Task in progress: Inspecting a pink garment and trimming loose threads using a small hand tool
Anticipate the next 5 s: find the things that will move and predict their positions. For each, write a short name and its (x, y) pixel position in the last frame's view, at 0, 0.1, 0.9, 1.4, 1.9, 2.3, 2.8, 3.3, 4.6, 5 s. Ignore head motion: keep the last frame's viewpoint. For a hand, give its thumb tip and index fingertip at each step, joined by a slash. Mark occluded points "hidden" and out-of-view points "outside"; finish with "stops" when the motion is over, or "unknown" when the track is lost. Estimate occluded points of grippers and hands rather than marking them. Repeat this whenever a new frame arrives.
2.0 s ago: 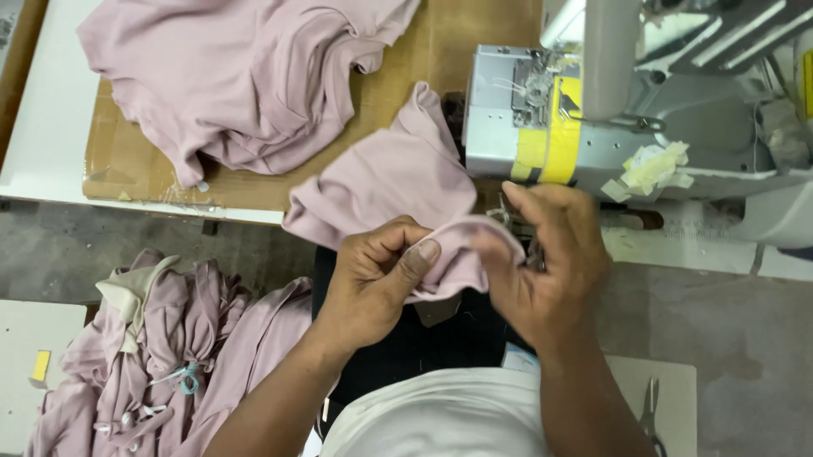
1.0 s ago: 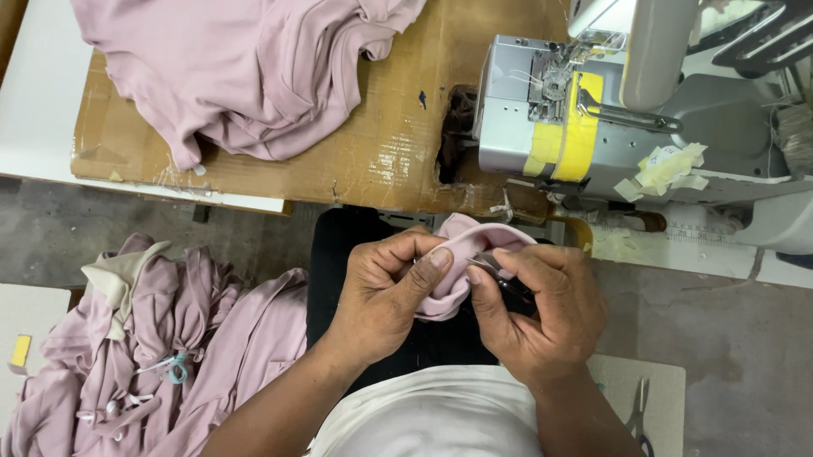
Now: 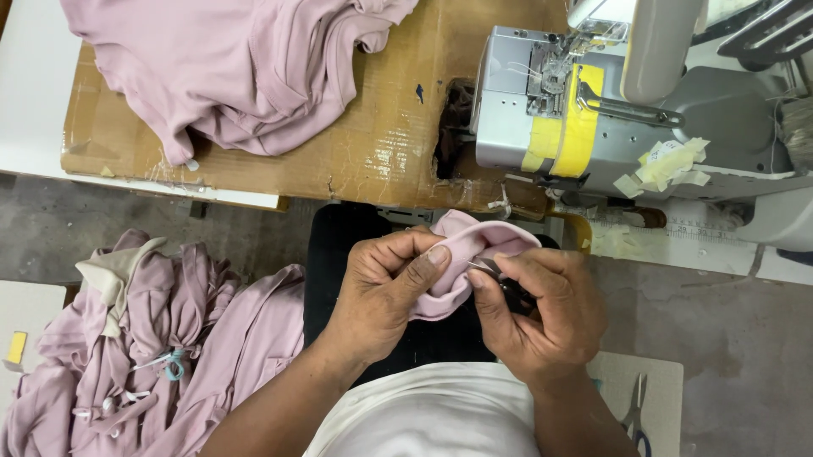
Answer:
pink garment: (467, 256) (467, 256) (468, 257) (452, 283) (426, 276) (431, 304) (426, 305) (422, 305) (422, 317) (413, 328)
small metal thread snips: (504, 282) (504, 281) (505, 284) (535, 278) (479, 305) (441, 379) (480, 354) (462, 315) hidden hidden
left hand: (447, 252)/(451, 276) (448, 253)/(449, 279) (448, 258)/(454, 280) (443, 290)/(453, 287) (409, 291)/(426, 274) (391, 279)/(401, 262) (417, 324)/(411, 269) (429, 331)/(432, 280) (372, 390)/(424, 360) (349, 414)/(413, 414)
right hand: (474, 273)/(503, 260) (474, 274)/(503, 259) (473, 276)/(501, 261) (493, 273)/(494, 268) (430, 297)/(429, 276) (441, 339)/(435, 331) (435, 396)/(458, 314) (456, 319)/(460, 296) (742, 274)/(707, 283) (707, 257)/(682, 309)

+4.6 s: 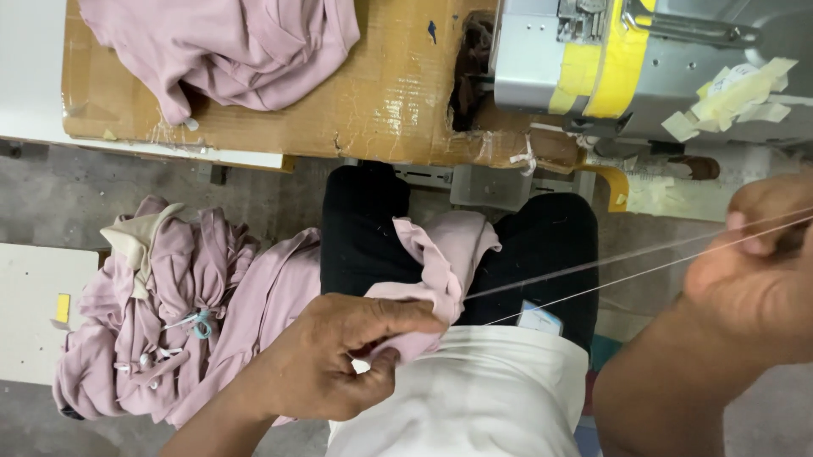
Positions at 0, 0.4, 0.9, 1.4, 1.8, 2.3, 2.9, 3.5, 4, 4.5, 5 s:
pink garment: (438, 279) (428, 291) (388, 297) (153, 274) (368, 260) (364, 263) (365, 256) (357, 240) (345, 238) (374, 254) (367, 257)
small metal thread snips: hidden hidden hidden outside (504, 304) (517, 267) (481, 240) (474, 214) (464, 223) (478, 215) (486, 216)
left hand: (386, 354)/(439, 324) (364, 377)/(428, 379) (288, 354)/(318, 309) (314, 451)/(352, 408) (425, 296)/(406, 264) (376, 300)/(371, 309) (376, 276)/(371, 274) (413, 262)/(416, 260) (425, 253)/(410, 249) (330, 251)/(323, 259) (299, 282)/(304, 274)
right hand: outside/(773, 240) (774, 210)/(736, 269) (787, 257)/(734, 280) outside/(287, 389) (472, 285)/(471, 284) (475, 253)/(492, 260) (446, 236)/(445, 237) (452, 222)/(452, 238) (436, 230)/(438, 247) (449, 226)/(448, 242) (460, 215)/(460, 241)

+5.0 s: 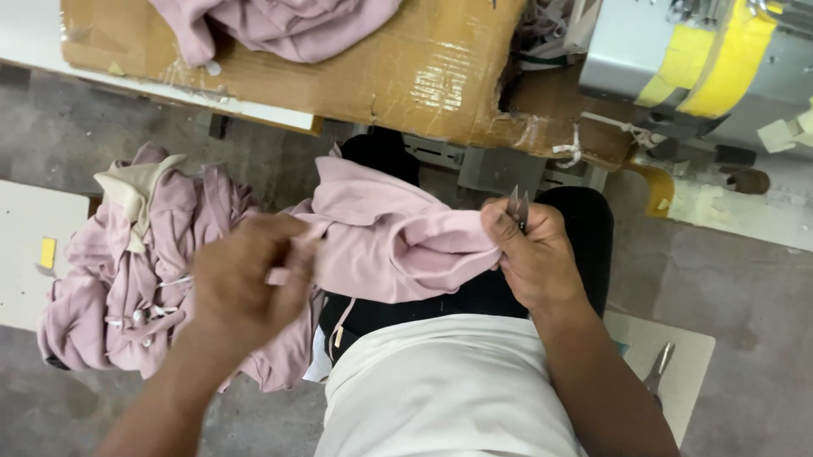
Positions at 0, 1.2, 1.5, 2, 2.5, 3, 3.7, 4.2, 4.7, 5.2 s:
pink garment: (387, 239) (410, 231) (406, 235) (391, 237) (372, 223) (378, 233) (391, 237) (386, 246) stops
small metal thread snips: (518, 209) (517, 218) (525, 208) (541, 211) (542, 217) (528, 231) (504, 322) (493, 356) (490, 351) (509, 333)
left hand: (315, 257)/(320, 249) (389, 249)/(385, 252) (379, 241)/(379, 243) (252, 201)/(255, 245) (437, 241)/(441, 215) (442, 281)/(452, 258) (435, 291)/(435, 293) (425, 310)/(430, 322) (446, 323)/(449, 307) (380, 286)/(389, 297)
right hand: (491, 206)/(487, 233) (486, 208)/(482, 239) (494, 203)/(487, 230) (505, 208)/(501, 230) (513, 211)/(508, 237) (499, 229)/(498, 252) (472, 280)/(473, 284) (465, 311)/(475, 309) (474, 304)/(465, 299) (484, 292)/(485, 286)

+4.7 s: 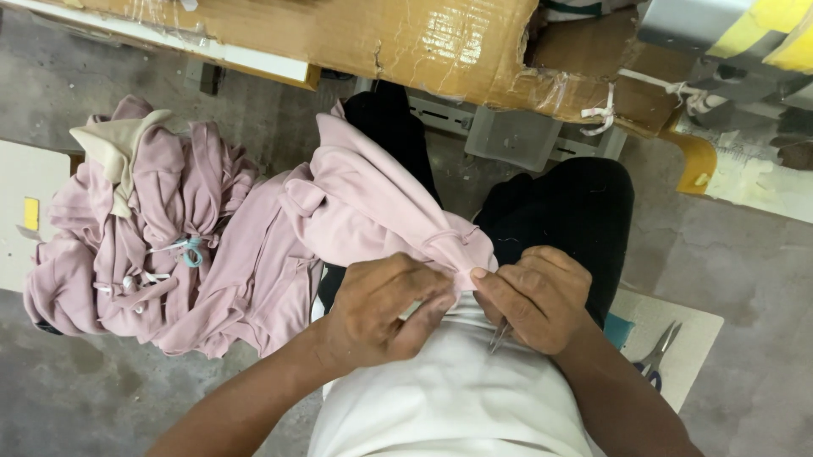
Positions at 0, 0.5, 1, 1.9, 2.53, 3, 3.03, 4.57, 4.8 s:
pink garment: (381, 216) (386, 210) (369, 207) (381, 209) (380, 219) (560, 306) (598, 279) (598, 13) (594, 13)
small metal thread snips: (499, 333) (519, 313) (535, 282) (545, 275) (514, 304) (715, 348) (754, 328) (799, 71) (799, 72)
left hand: (453, 304)/(457, 287) (381, 262)/(391, 274) (438, 258)/(444, 247) (496, 285)/(469, 251) (390, 280)/(406, 275) (672, 151)/(634, 141) (771, 79)/(693, 84) unknown
right hand: (484, 282)/(474, 276) (494, 269)/(495, 262) (503, 259)/(511, 249) (513, 238)/(515, 236) (499, 261)/(490, 264) (658, 322)/(605, 311) (693, 296)/(627, 296) outside/(762, 117) outside/(765, 116)

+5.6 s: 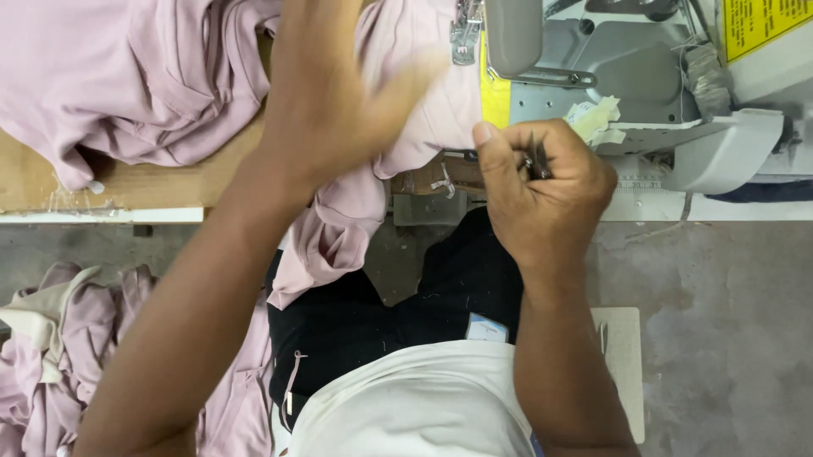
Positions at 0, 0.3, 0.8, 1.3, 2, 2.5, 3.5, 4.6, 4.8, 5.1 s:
pink garment: (381, 152) (378, 125) (395, 120) (403, 110) (408, 120) (407, 114) (402, 105) (403, 78) (402, 80) (396, 85)
small metal thread snips: (533, 159) (488, 189) (505, 214) (506, 226) (506, 233) (503, 225) (498, 181) (501, 192) (496, 188) (492, 179)
right hand: (482, 125)/(502, 156) (437, 156)/(462, 143) (445, 172)/(458, 171) (456, 183)/(461, 175) (464, 179)/(467, 173) (464, 169)/(468, 162) (485, 124)/(475, 116) (485, 148)/(475, 135) (485, 141)/(488, 142) (488, 127)/(509, 164)

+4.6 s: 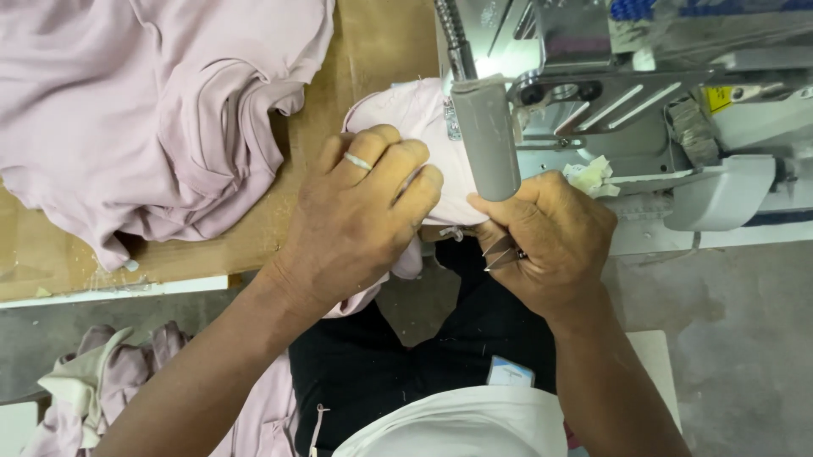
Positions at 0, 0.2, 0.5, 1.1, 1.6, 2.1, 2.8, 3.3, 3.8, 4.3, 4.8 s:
pink garment: (400, 159) (398, 158) (393, 161) (398, 177) (376, 193) (347, 190) (357, 277) (379, 307) (386, 308) (371, 340) outside
small metal thread snips: (502, 253) (497, 248) (493, 238) (478, 220) (508, 291) (495, 279) (429, 341) (473, 359) (461, 303) (443, 292) (356, 357)
left hand: (406, 166)/(414, 185) (410, 167)/(420, 171) (429, 266)/(404, 175) (421, 148)/(398, 150) (391, 134)/(390, 155) (307, 72)/(313, 58) (314, 285)/(305, 264) (309, 405)/(293, 382) (326, 445)/(315, 444) outside outside
right hand: (482, 214)/(472, 199) (482, 206)/(485, 204) (484, 190)/(508, 222) (463, 178)/(466, 171) (469, 243)/(486, 228) (468, 262)/(476, 249) (374, 349)/(388, 291) (413, 338)/(424, 327) (401, 297)/(418, 304) (403, 338)/(414, 327) (316, 386)/(312, 378)

